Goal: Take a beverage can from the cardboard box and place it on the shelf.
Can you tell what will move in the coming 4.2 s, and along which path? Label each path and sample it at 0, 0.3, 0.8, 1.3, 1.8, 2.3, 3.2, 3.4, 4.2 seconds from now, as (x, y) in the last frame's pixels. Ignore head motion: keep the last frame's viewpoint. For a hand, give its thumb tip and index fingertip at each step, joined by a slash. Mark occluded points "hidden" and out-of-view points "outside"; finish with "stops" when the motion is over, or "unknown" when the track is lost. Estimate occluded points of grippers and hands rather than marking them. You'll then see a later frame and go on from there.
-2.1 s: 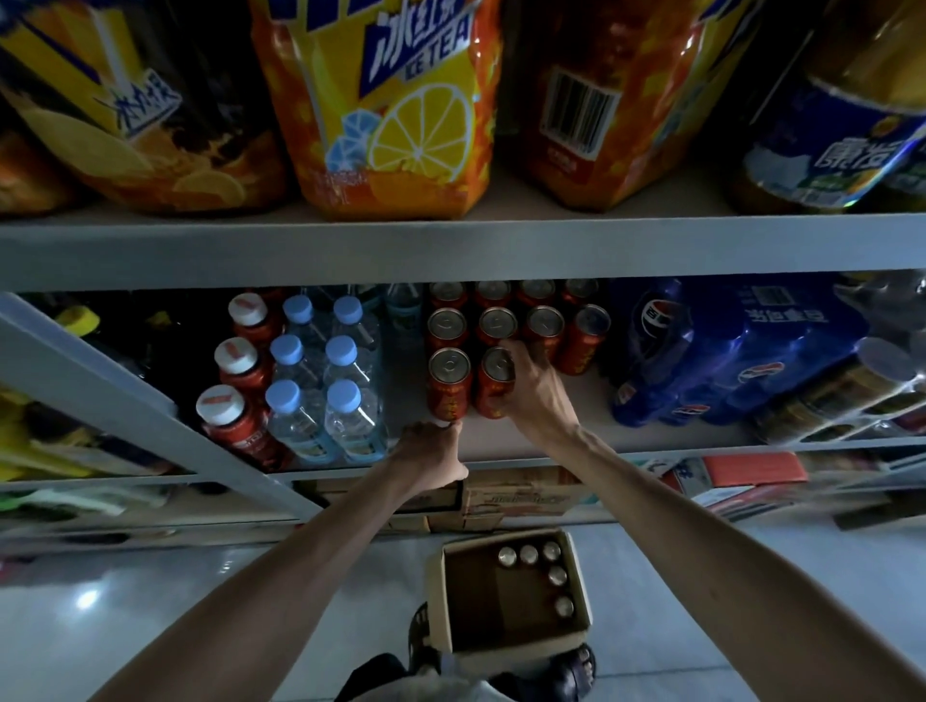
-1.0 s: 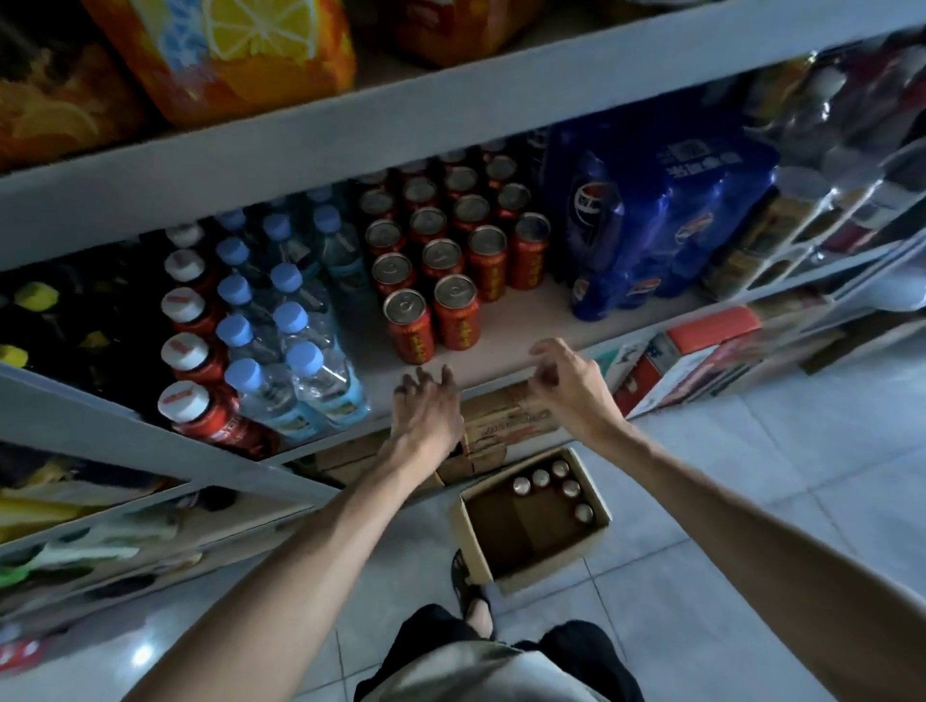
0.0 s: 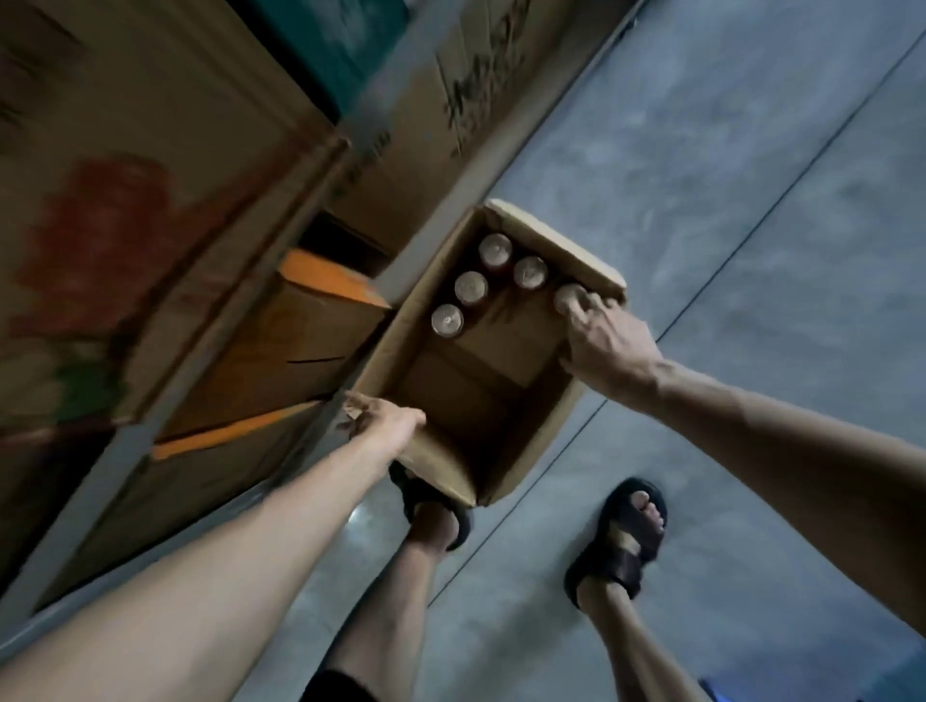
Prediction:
red beverage can: (569, 301) (563, 304) (533, 335) (805, 178) hidden hidden hidden hidden hidden
left hand: (424, 418)/(355, 403) (418, 396)/(349, 405) (421, 392)/(357, 392) outside/(701, 248) unknown
right hand: (573, 343)/(571, 309) (562, 299)/(562, 288) (532, 348)/(550, 310) outside/(804, 20) unknown

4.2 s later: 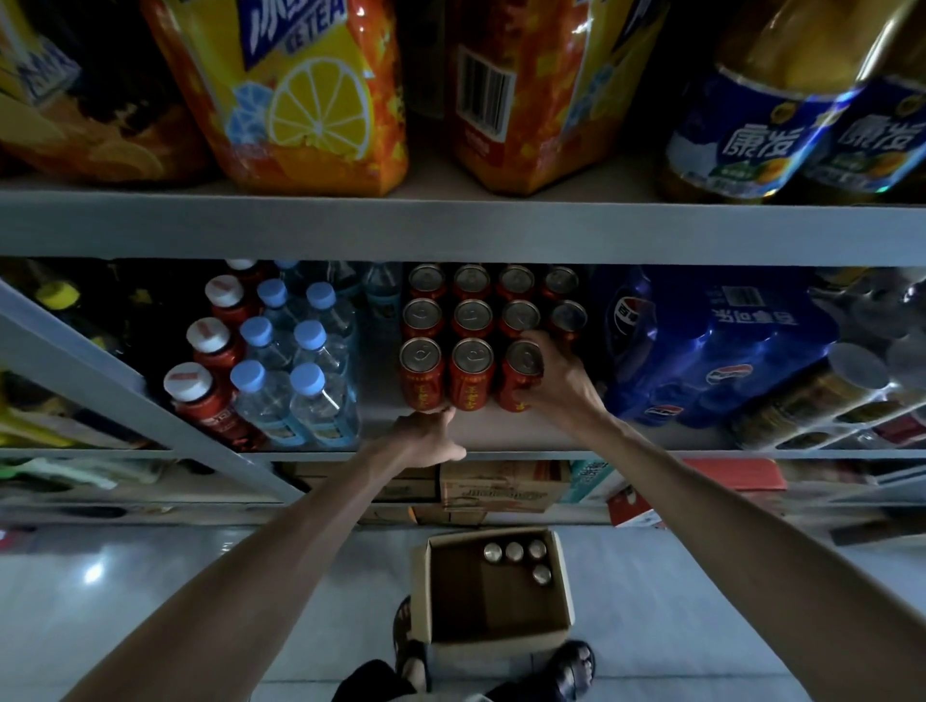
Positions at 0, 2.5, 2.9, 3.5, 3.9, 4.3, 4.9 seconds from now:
red beverage can: (514, 551) hidden (527, 598) (631, 588) (624, 572) (564, 483) (564, 392)
left hand: (467, 450)/(455, 399) (464, 561)/(479, 539) (497, 588)/(510, 560) (617, 632)/(617, 576) (600, 632)/(616, 556) (550, 550)/(558, 475) (475, 478)/(470, 435)

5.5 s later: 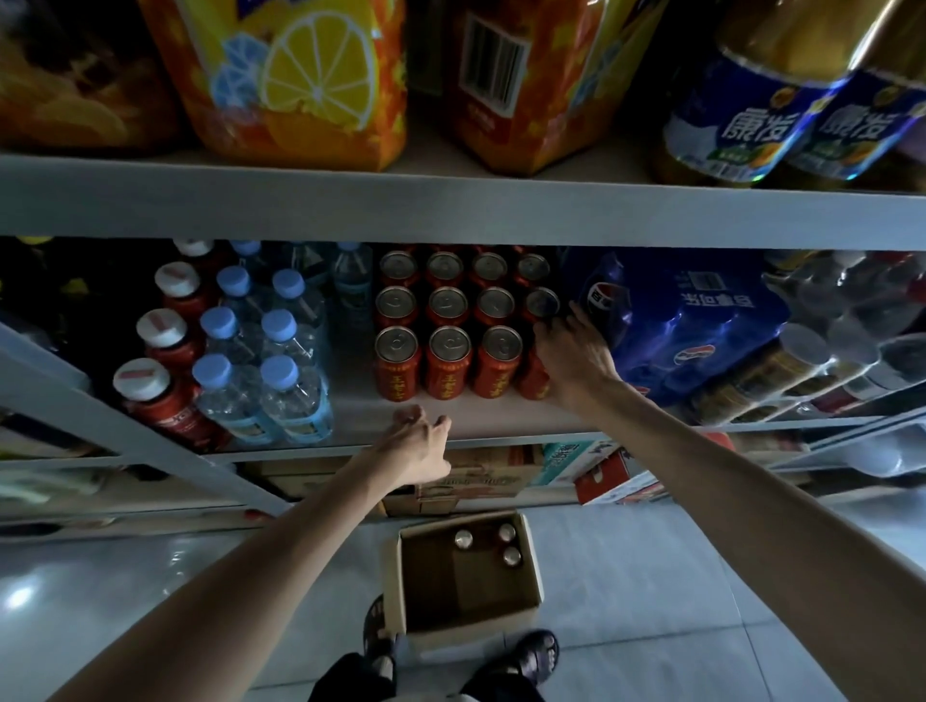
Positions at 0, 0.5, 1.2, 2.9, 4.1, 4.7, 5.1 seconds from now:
red beverage can: (463, 540) (463, 540) (463, 540) (466, 546) (623, 489) (534, 390) (527, 400)
left hand: (443, 462)/(441, 422) (438, 465)/(441, 429) (474, 456)/(479, 432) (434, 562)/(408, 533) (617, 546)/(620, 467) (433, 465)/(424, 421) (452, 462)/(434, 419)
right hand: (553, 353)/(544, 320) (554, 346)/(544, 327) (570, 496)/(561, 466) (460, 554)/(474, 539) (633, 497)/(637, 445) (533, 414)/(540, 349) (529, 428)/(532, 359)

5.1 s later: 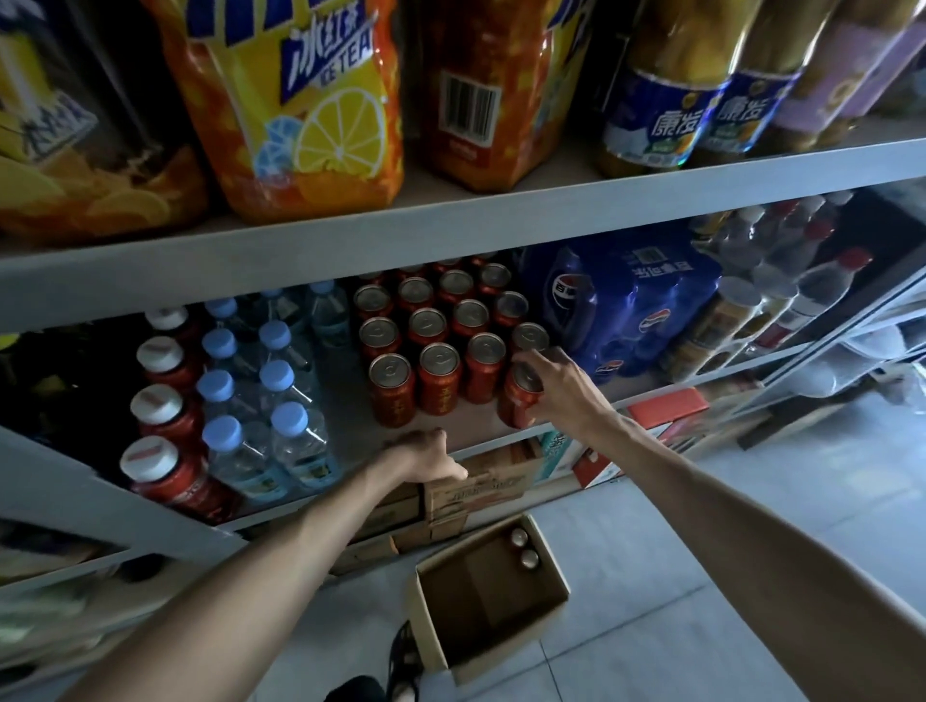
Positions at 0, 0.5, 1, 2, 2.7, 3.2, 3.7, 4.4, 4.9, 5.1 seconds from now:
red beverage can: (530, 559) (530, 559) (530, 559) (530, 559) (525, 563) (522, 567) (522, 592) (625, 505) (520, 437) (485, 419)
left hand: (467, 468)/(437, 434) (475, 478)/(441, 440) (473, 480)/(441, 436) (497, 599)/(493, 590) (466, 577)/(473, 545) (456, 585)/(461, 563) (527, 603)/(521, 586) (660, 549)/(632, 504) (539, 492)/(521, 440) (473, 468)/(453, 425)
right hand: (529, 419)/(516, 356) (526, 418)/(517, 356) (526, 416)/(524, 354) (580, 639)/(572, 622) unknown

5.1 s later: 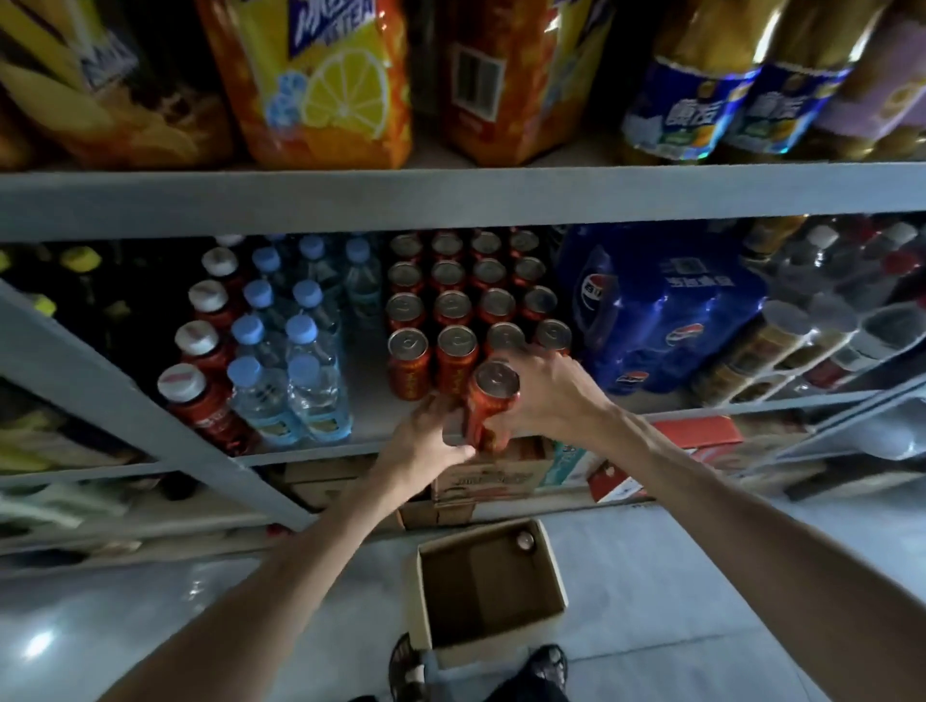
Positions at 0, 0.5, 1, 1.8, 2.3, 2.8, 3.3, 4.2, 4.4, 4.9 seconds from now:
red beverage can: (525, 541) (525, 541) (525, 541) (525, 541) (525, 541) (525, 541) (512, 553) (519, 555) (558, 548) (485, 475)
left hand: (470, 450)/(459, 405) (441, 475)/(423, 431) (443, 479)/(425, 435) (439, 472)/(429, 429) (497, 607)/(482, 585) (452, 618)/(423, 605) (447, 610)/(414, 585) (535, 596)/(525, 545) (591, 601)/(562, 535) (510, 532)/(485, 467)
right hand: (486, 419)/(489, 367) (486, 405)/(486, 360) (490, 411)/(490, 356) (502, 443)/(495, 421) (558, 590)/(550, 583) (523, 576)/(516, 549) (520, 563)/(511, 542) (542, 571)/(511, 510) (568, 557)/(546, 493) (474, 501)/(478, 439)

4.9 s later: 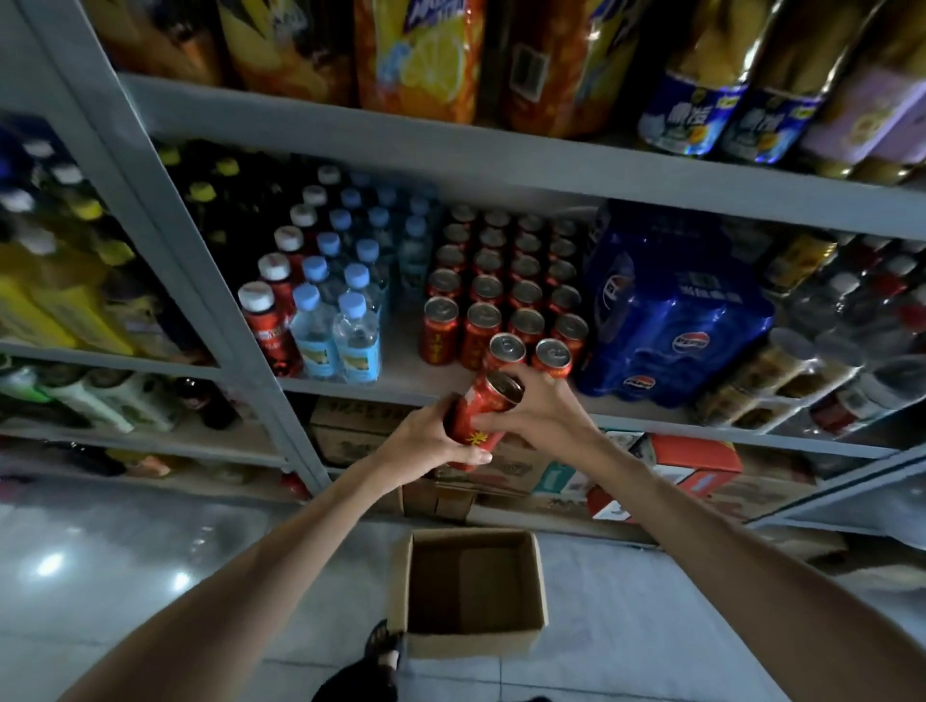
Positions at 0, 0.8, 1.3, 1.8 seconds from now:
red beverage can: (483, 415) (453, 358) stops
left hand: (495, 461)/(484, 410) (412, 431)/(409, 409) (407, 401)/(411, 378) (410, 405)/(407, 386)
right hand: (469, 423)/(483, 381) (449, 378)/(457, 327) stops

